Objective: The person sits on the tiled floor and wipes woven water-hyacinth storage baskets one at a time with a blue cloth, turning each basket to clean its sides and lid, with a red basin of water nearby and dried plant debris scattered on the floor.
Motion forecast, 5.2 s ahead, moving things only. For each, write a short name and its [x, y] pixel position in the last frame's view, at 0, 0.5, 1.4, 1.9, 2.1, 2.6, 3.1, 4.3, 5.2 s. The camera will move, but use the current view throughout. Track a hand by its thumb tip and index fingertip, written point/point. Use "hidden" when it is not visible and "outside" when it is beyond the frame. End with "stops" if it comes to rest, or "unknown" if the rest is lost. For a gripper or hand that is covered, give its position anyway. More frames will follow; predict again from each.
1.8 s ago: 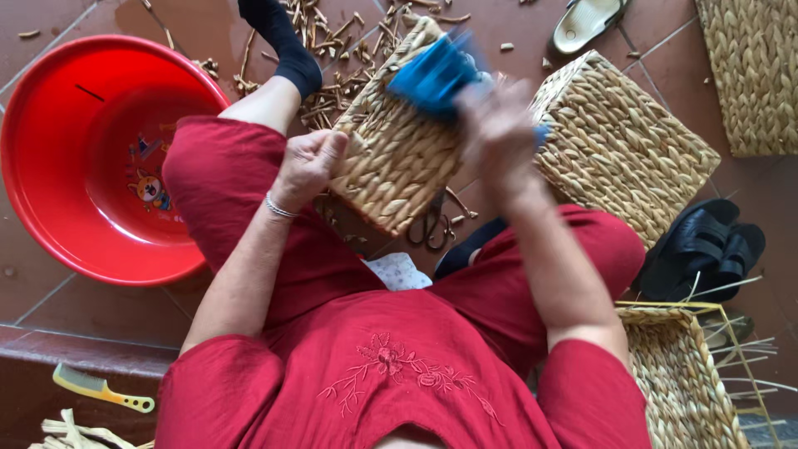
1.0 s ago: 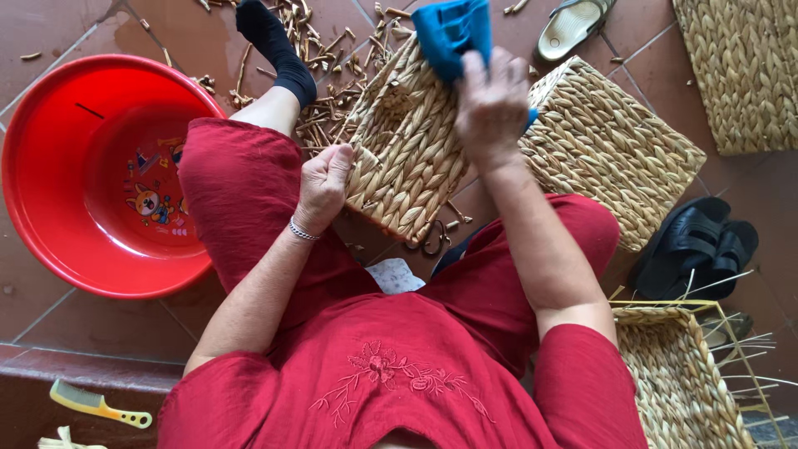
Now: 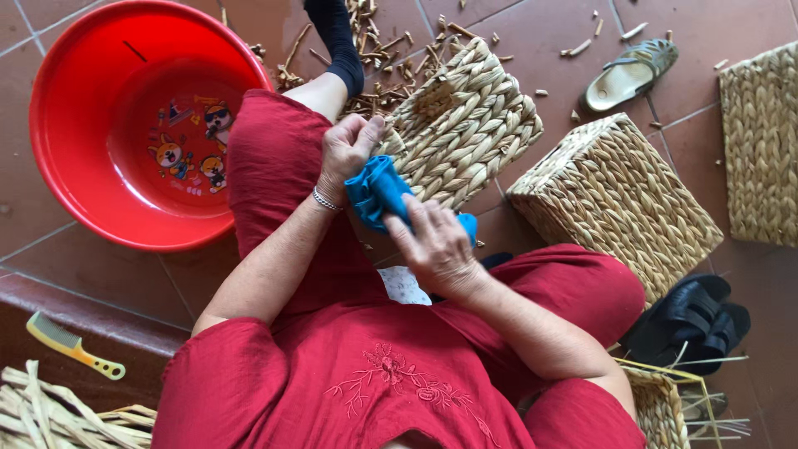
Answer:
small rectangular woven basket: [455, 135] [446, 156] [445, 142] [445, 166] [444, 154] [459, 191] [459, 220] [494, 124] [485, 148]
blue cloth: [383, 196] [472, 104] [364, 219] [493, 112] [374, 246] [573, 118] [582, 183] [419, 177] [537, 85]
left hand: [379, 119]/[380, 138] [389, 141]/[390, 156] [367, 124]/[368, 148] [381, 145]/[393, 157] [369, 130]/[369, 162] [411, 160]/[418, 173] [509, 109]/[490, 137] [407, 115]/[406, 132] [426, 124]/[427, 135]
right hand: [405, 230]/[392, 209] [480, 154]/[476, 137] [391, 252]/[376, 235] [492, 163]/[497, 149] [400, 287]/[391, 266] [580, 141]/[593, 120] [605, 184]/[589, 169] [449, 200]/[442, 185] [551, 113]/[547, 100]

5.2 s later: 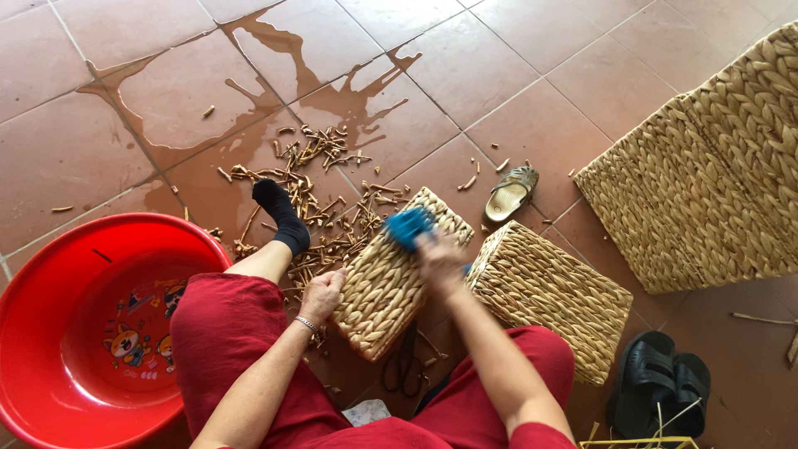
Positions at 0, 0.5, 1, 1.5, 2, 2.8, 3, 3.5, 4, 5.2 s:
small rectangular woven basket: [397, 274] [401, 266] [403, 285] [403, 280] [404, 264] [409, 259] [405, 279] [407, 261] [400, 280] [403, 272]
blue cloth: [411, 228] [353, 309] [440, 219] [435, 223] [355, 309] [363, 297] [434, 225] [361, 304] [444, 226] [436, 231]
left hand: [348, 267]/[352, 275] [344, 266]/[348, 286] [357, 271]/[360, 292] [356, 274]/[359, 286] [343, 263]/[347, 276] [348, 266]/[348, 281] [357, 274]/[358, 291] [345, 267]/[340, 281] [347, 272]/[346, 282] [353, 269]/[347, 283]
right hand: [426, 243]/[421, 236] [373, 330]/[361, 318] [439, 244]/[441, 234] [449, 242]/[444, 238] [367, 338]/[361, 321] [382, 319]/[375, 309] [452, 248]/[444, 237] [384, 328]/[374, 314] [444, 253]/[445, 247] [452, 254]/[445, 246]

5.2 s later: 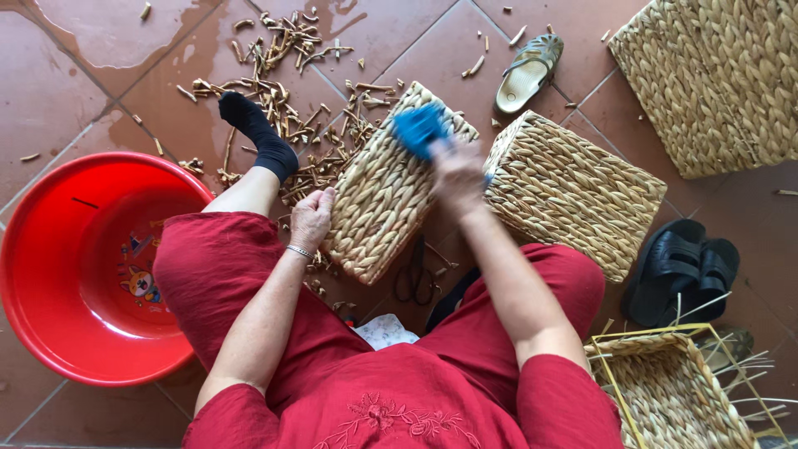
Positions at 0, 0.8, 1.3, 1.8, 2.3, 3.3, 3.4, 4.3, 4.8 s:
small rectangular woven basket: [393, 185] [398, 173] [421, 150] [411, 193] [391, 153] [413, 179] [413, 181] [401, 164] [399, 164]
blue cloth: [423, 131] [491, 111] [421, 187] [466, 97] [347, 208] [457, 88] [459, 91] [406, 118] [431, 81]
left hand: [332, 188]/[331, 203] [356, 144]/[353, 172] [344, 165]/[370, 162] [364, 198]/[369, 209] [322, 157]/[342, 175] [378, 174]/[389, 191] [381, 176]/[393, 195] [357, 154]/[370, 158] [364, 162]/[375, 173]
right hand: [445, 157]/[436, 149] [497, 112]/[491, 107] [454, 208]/[446, 190] [471, 133]/[479, 115] [383, 229]/[373, 218] [457, 126]/[463, 110] [455, 129]/[464, 112] [424, 163]/[418, 152] [441, 118]/[445, 107]

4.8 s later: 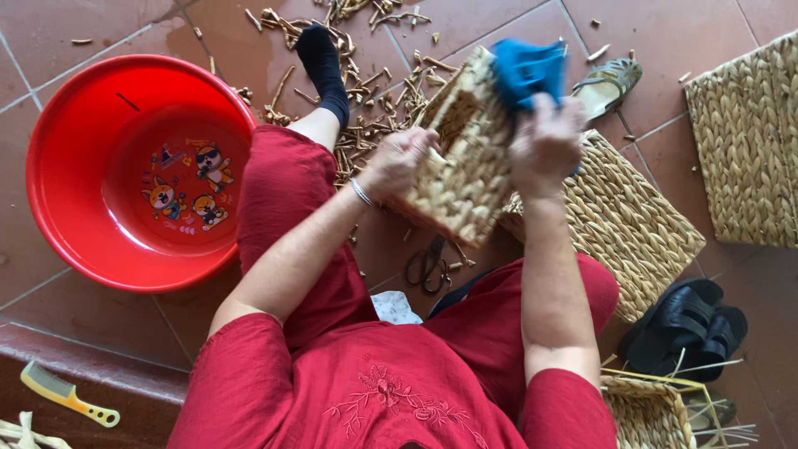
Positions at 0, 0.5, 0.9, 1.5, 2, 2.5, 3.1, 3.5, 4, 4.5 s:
small rectangular woven basket: [464, 150] [460, 123] [453, 148] [400, 141] [385, 137] [381, 143] [389, 146] [385, 145] [384, 144] [400, 129]
blue cloth: [530, 72] [405, 182] [523, 91] [432, 131] [471, 145] [477, 137] [420, 109] [418, 109] [488, 141] [513, 144]
left hand: [430, 138]/[436, 152] [397, 115]/[403, 129] [429, 153]/[429, 158] [335, 157]/[329, 147] [328, 150]/[304, 129] [325, 149]/[297, 135] [322, 151]/[300, 136] [320, 149]/[297, 132] [305, 116]/[287, 114] [302, 121]/[292, 100]
right hand: [526, 113]/[535, 104] [425, 213]/[419, 201] [520, 126]/[532, 111] [438, 168]/[445, 134] [460, 162]/[468, 154] [468, 152]/[472, 137] [428, 144]/[425, 128] [414, 142]/[409, 128] [481, 137]/[489, 129] [517, 132]/[515, 128]

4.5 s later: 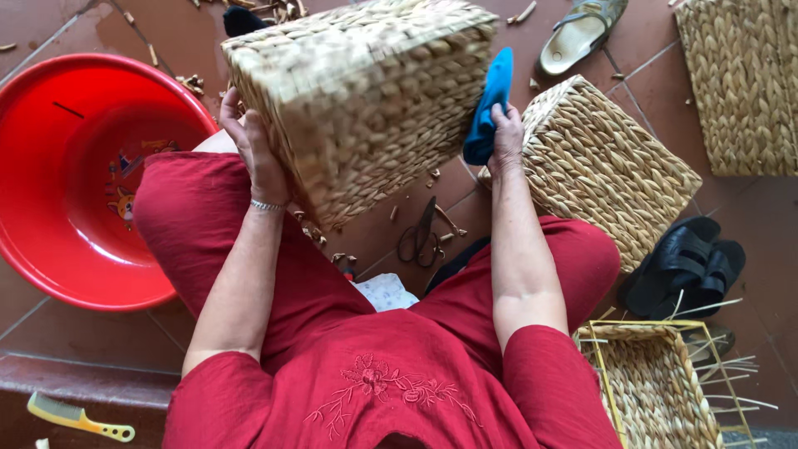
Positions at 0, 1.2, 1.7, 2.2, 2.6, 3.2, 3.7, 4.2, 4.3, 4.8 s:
small rectangular woven basket: [362, 106] [399, 148] [410, 137] [409, 136] [402, 148] [405, 139] [408, 132] [407, 138] stops
blue cloth: [490, 104] [455, 68] [347, 179] [343, 184] [490, 75] [450, 85] [338, 207] [408, 125] [396, 140] [403, 151]
left hand: [247, 114]/[234, 90] [336, 191]/[309, 163] [353, 224]/[293, 170] [354, 228]/[311, 170] [360, 238]/[293, 172] stops
right hand: [493, 90]/[490, 85] [480, 100]/[472, 90] [392, 199]/[382, 194] [383, 217]/[373, 200] [493, 113]/[493, 96] [480, 123]/[467, 109] [375, 232]/[363, 222] [429, 165]/[425, 142] [418, 176]/[410, 151] [448, 180]/[455, 141]

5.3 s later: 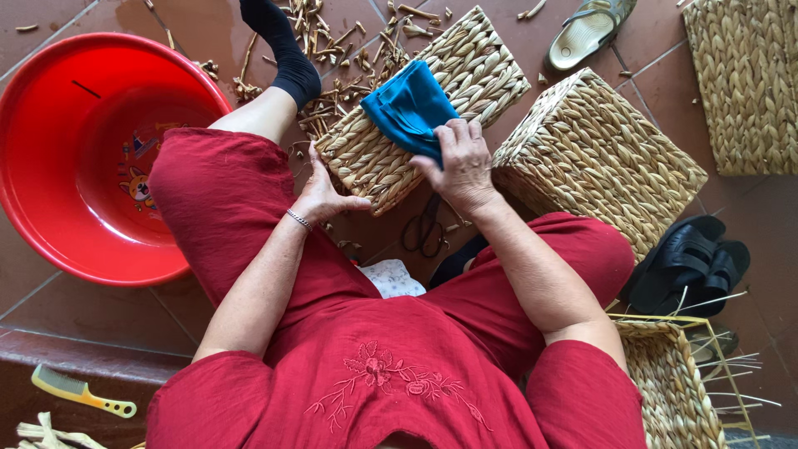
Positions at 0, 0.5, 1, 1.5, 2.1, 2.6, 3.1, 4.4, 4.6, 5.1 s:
blue cloth: [413, 110] [425, 98] [440, 86] [454, 85] [468, 72] [456, 105] [460, 102] [356, 180] [446, 89] [361, 183]
left hand: [366, 204]/[304, 143] [367, 207]/[306, 143] [368, 208]/[308, 144] [370, 208]/[309, 143] [370, 207]/[309, 141] [369, 203]/[309, 140] [370, 205]/[310, 143] [354, 178]/[337, 155] [370, 204]/[309, 143] [371, 202]/[321, 148]
right hand: [415, 161]/[436, 134] [451, 121]/[460, 107] [439, 121]/[462, 106] [480, 95]/[479, 92] [471, 108]/[489, 81] [466, 116]/[496, 101] [449, 155]/[481, 100] [394, 201]/[367, 177] [468, 124]/[473, 116] [396, 203]/[369, 179]

